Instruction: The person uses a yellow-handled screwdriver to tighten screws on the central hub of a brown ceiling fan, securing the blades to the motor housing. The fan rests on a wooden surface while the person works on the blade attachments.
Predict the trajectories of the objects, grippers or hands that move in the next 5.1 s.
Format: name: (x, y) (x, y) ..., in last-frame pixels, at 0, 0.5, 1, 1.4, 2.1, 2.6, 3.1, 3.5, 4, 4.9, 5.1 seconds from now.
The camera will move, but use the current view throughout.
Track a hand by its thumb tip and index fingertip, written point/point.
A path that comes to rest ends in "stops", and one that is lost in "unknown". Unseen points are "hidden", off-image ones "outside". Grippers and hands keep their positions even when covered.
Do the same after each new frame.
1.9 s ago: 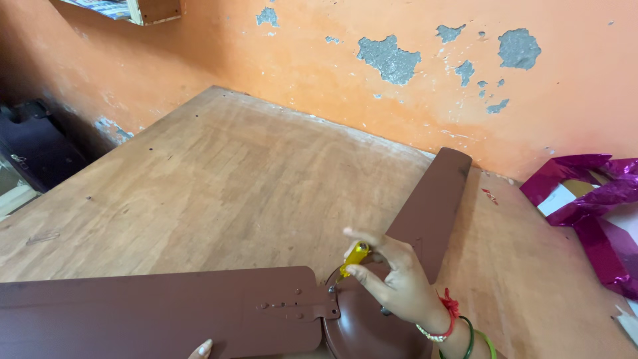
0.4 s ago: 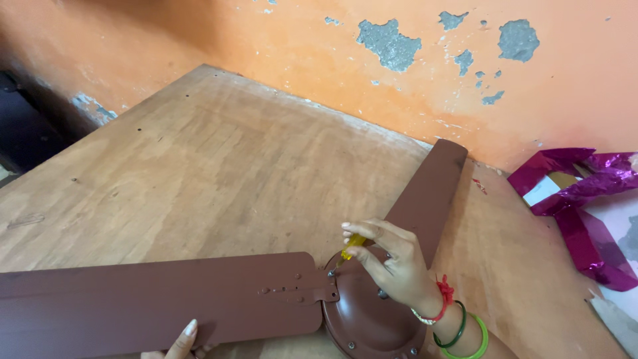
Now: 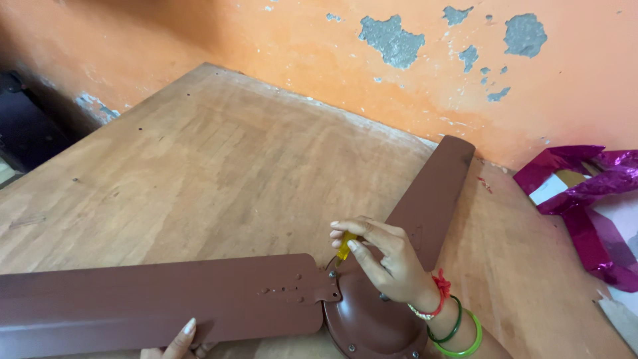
brown fan blade: (155, 307) (150, 304) (150, 292) (152, 274) (152, 272) (152, 272) (152, 274) (152, 274) (152, 276) stops
left hand: (193, 317)/(180, 299) (234, 321)/(230, 305) (246, 325)/(239, 303) (240, 312)/(235, 296) (237, 316)/(230, 298) (237, 320)/(234, 307) (236, 321)/(229, 301) (234, 322)/(228, 305) (235, 319)/(221, 297) (219, 308)/(221, 292) (220, 309)/(219, 291)
right hand: (353, 241)/(334, 222) (352, 237)/(335, 220) (349, 244)/(331, 225) (347, 244)/(336, 217) (351, 245)/(340, 214) (352, 246)/(341, 227) (351, 242)/(346, 220) (351, 242)/(345, 219) (343, 257)/(340, 232) (347, 251)/(337, 239) (341, 262)/(339, 246)

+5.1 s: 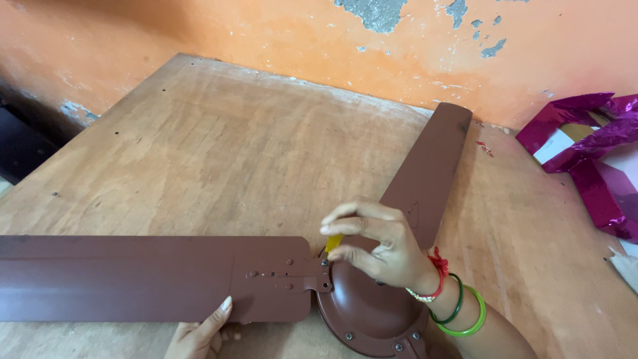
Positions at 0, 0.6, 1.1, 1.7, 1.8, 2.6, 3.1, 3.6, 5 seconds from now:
left hand: (224, 301)/(223, 284) (220, 296)/(219, 278) (220, 294)/(215, 276) (220, 291)/(211, 277) (220, 291)/(211, 277) (221, 296)/(218, 278) (224, 295)/(223, 280) stops
right hand: (334, 248)/(329, 232) (343, 237)/(331, 223) (341, 246)/(338, 225) (348, 231)/(340, 222) (348, 231)/(340, 221) (344, 233)/(339, 216) (345, 231)/(340, 214) (341, 235)/(342, 215) (344, 233)/(342, 219)

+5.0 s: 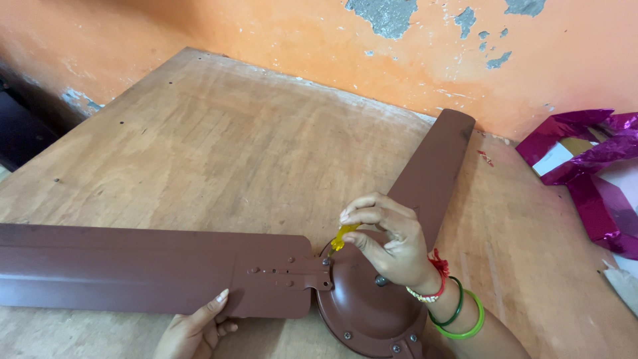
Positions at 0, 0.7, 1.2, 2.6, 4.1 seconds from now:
right hand: (346, 235)/(344, 221) (344, 238)/(341, 218) (343, 239)/(348, 223) (349, 232)/(335, 217) (334, 255)/(351, 230)

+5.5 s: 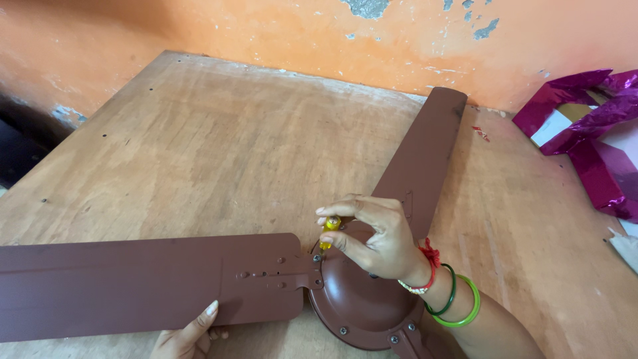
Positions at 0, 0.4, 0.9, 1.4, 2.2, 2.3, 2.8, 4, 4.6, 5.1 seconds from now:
right hand: (325, 236)/(323, 213) (327, 232)/(319, 211) (330, 229)/(319, 209) (331, 230)/(320, 210) (331, 228)/(318, 212) (328, 227)/(318, 213) (319, 250)/(328, 225) (322, 242)/(323, 217) (325, 243)/(321, 227) (327, 232)/(320, 226)

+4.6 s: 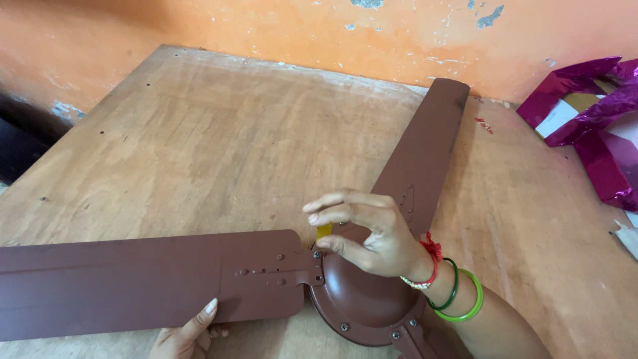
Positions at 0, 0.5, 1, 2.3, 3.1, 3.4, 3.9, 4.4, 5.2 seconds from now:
yellow-handled screwdriver: (324, 230) (322, 238) (326, 229) (321, 230) (323, 234) (321, 238) (326, 246) (330, 232) (322, 232)
left hand: (209, 304)/(205, 283) (210, 304)/(203, 282) (209, 305)/(201, 280) (209, 305)/(204, 281) (208, 306)/(202, 282) (208, 307)/(201, 282) (218, 301)/(214, 284) (190, 303)/(192, 293) (194, 292)/(191, 281)
right hand: (322, 239)/(318, 223) (325, 228)/(317, 222) (320, 236)/(319, 216) (321, 235)/(312, 218) (318, 244)/(316, 226) (323, 239)/(312, 230) (325, 248)/(311, 245) (323, 247)/(314, 230) (324, 238)/(316, 217)

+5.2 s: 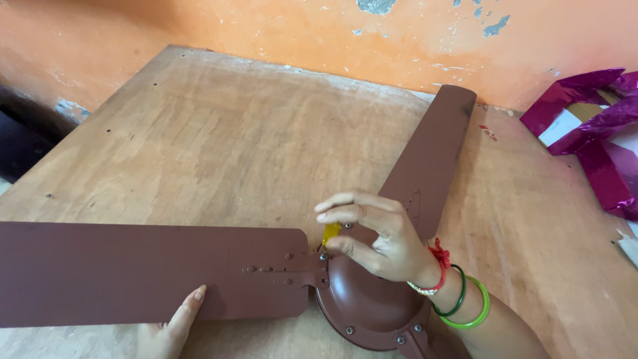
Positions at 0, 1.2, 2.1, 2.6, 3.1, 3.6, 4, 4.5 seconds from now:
yellow-handled screwdriver: (331, 233) (332, 236) (334, 231) (342, 225) (333, 260) (332, 262) (334, 268) (314, 344)
brown fan blade: (148, 274) (148, 277) (148, 275) (149, 275) (150, 276) (149, 275) (135, 268) (130, 268)
left hand: (200, 291)/(196, 280) (197, 293)/(197, 285) (195, 292)/(197, 283) (196, 292)/(197, 283) (199, 293)/(199, 284) (197, 292)/(198, 281) (176, 271)/(180, 266) (185, 269)/(191, 266)
right hand: (333, 239)/(325, 219) (332, 241)/(330, 221) (338, 233)/(333, 211) (353, 225)/(347, 205) (328, 259)/(302, 234) (341, 260)/(337, 257) (340, 267)/(335, 263) (321, 335)/(325, 329)

